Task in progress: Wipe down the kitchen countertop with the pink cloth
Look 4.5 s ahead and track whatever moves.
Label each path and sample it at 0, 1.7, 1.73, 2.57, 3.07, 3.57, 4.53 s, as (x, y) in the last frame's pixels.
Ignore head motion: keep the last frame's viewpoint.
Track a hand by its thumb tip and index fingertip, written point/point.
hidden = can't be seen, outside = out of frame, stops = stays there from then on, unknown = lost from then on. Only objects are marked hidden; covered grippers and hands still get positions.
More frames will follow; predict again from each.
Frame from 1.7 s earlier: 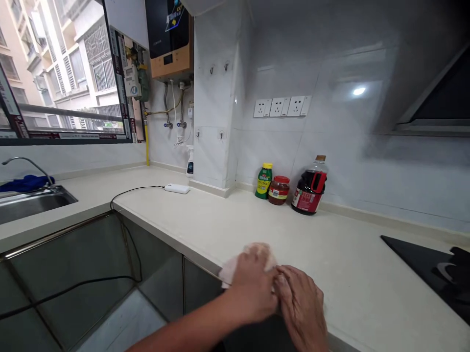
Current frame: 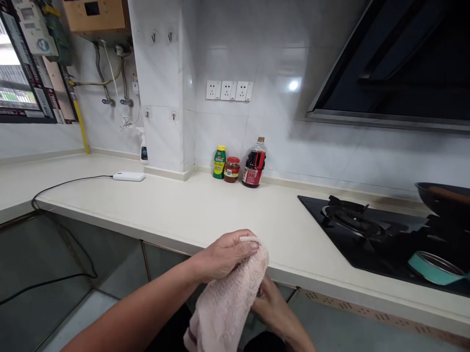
pink cloth: (229, 298) (225, 303) (224, 299) (232, 242) (212, 230) (127, 210) (221, 250)
left hand: (259, 243)/(255, 251) (206, 282)/(204, 285) (208, 267)/(203, 272) (275, 259)/(261, 232) (234, 238)/(233, 221) (143, 207)/(132, 201) (223, 269)/(222, 248)

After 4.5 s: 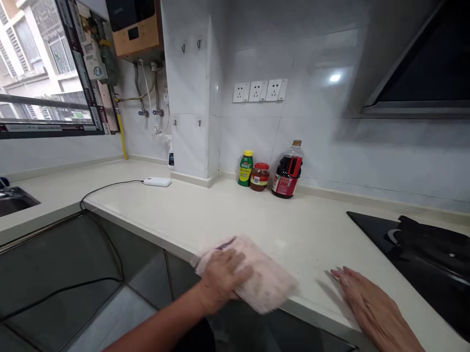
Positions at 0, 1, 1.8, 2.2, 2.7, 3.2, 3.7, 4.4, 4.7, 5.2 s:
pink cloth: (248, 272) (285, 280) (423, 342) (400, 325) (372, 275) (272, 209) (277, 226) (272, 255) (304, 288) (380, 290)
left hand: (251, 296)/(249, 269) (304, 300)/(317, 288) (225, 234)/(223, 230) (227, 239)/(225, 231) (226, 242)/(224, 231) (226, 237)/(223, 229) (220, 230)/(217, 231) (224, 231)/(220, 226) (224, 233)/(222, 230) (225, 238)/(224, 231)
right hand: (351, 301)/(330, 277) (289, 300)/(287, 271) outside/(460, 341) (377, 322)/(383, 299) (345, 254)/(356, 243) (256, 203)/(264, 196) (268, 223)/(265, 215) (261, 254)/(260, 238) (314, 309)/(298, 283) (355, 269)/(360, 254)

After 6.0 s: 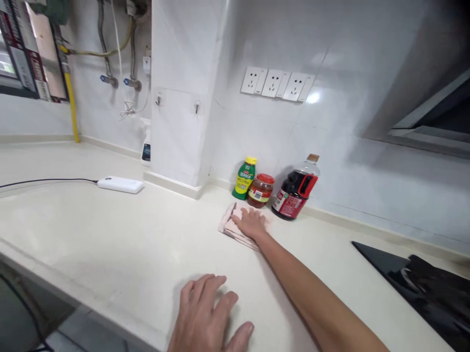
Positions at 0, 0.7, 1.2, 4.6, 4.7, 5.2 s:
pink cloth: (244, 224) (198, 262) (386, 319) (380, 310) (352, 275) (210, 268)
left hand: (240, 315)/(236, 302) (211, 295)/(211, 274) (187, 280)/(186, 271) (158, 260)/(153, 251) stops
right hand: (233, 215)/(243, 209) (188, 268)/(184, 246) (370, 298)/(360, 282) (357, 278)/(357, 266) (331, 252)/(337, 246) (192, 257)/(189, 234)

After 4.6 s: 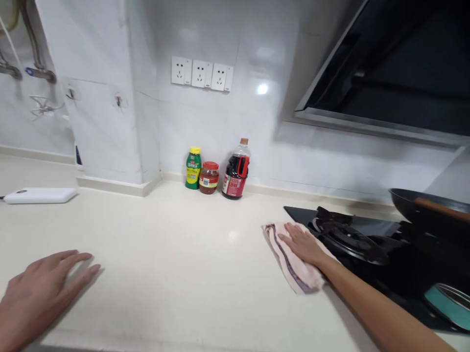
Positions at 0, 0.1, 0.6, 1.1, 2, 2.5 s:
pink cloth: (295, 255) (279, 235) (150, 261) (260, 228) (237, 254) (178, 332)
left hand: (90, 269)/(88, 262) (90, 269)/(88, 263) (86, 265)/(87, 261) (84, 263)/(87, 262) (90, 260)/(89, 258) (84, 257)/(83, 259)
right hand: (280, 236)/(283, 227) (263, 221)/(270, 215) (128, 256)/(128, 234) (252, 221)/(250, 215) (216, 249)/(223, 230) (158, 337)/(152, 294)

